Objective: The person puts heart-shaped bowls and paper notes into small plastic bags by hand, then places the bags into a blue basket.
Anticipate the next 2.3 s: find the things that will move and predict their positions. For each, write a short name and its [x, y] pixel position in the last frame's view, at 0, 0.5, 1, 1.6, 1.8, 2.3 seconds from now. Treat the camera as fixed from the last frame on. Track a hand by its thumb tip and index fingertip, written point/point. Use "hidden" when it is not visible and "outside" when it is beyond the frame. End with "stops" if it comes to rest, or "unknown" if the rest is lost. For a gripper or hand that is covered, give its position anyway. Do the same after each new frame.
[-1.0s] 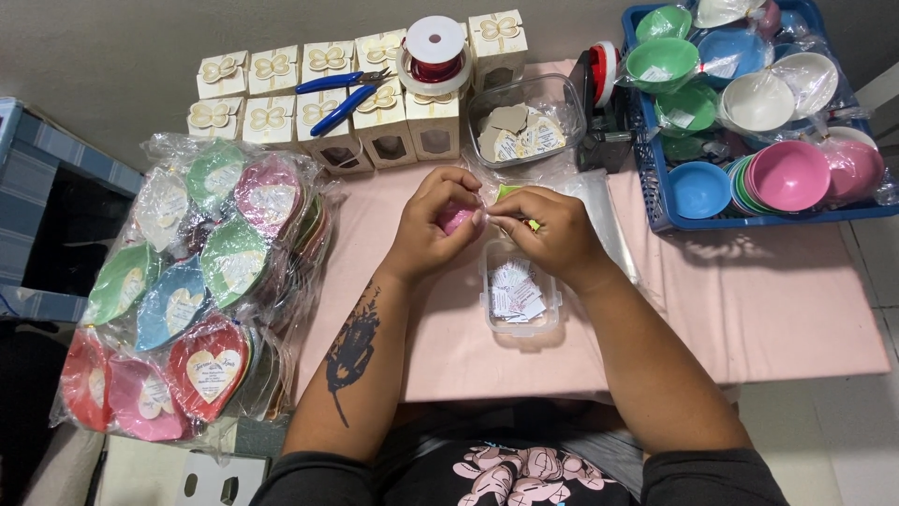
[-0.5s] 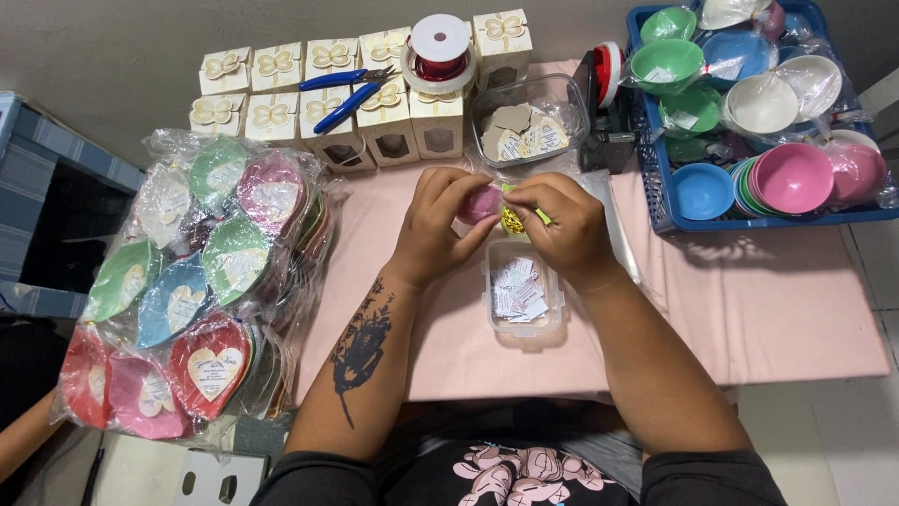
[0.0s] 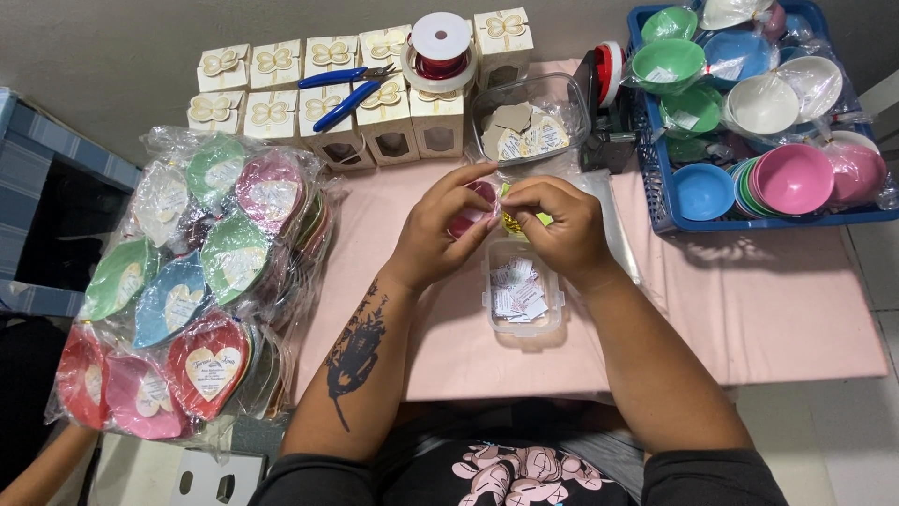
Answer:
pink bowl in a clear plastic bag: [472, 211] [469, 238] [471, 246] [466, 237] stops
left hand: [497, 219]/[489, 209] [493, 237]/[486, 220] [494, 237]/[492, 236] [479, 205]/[479, 214] [480, 206]/[478, 215] [485, 212]/[482, 222]
right hand: [511, 204]/[503, 201] [493, 215]/[486, 214] [503, 209]/[489, 201] [542, 195]/[532, 189] [526, 211]/[522, 210] [521, 223]/[522, 215]

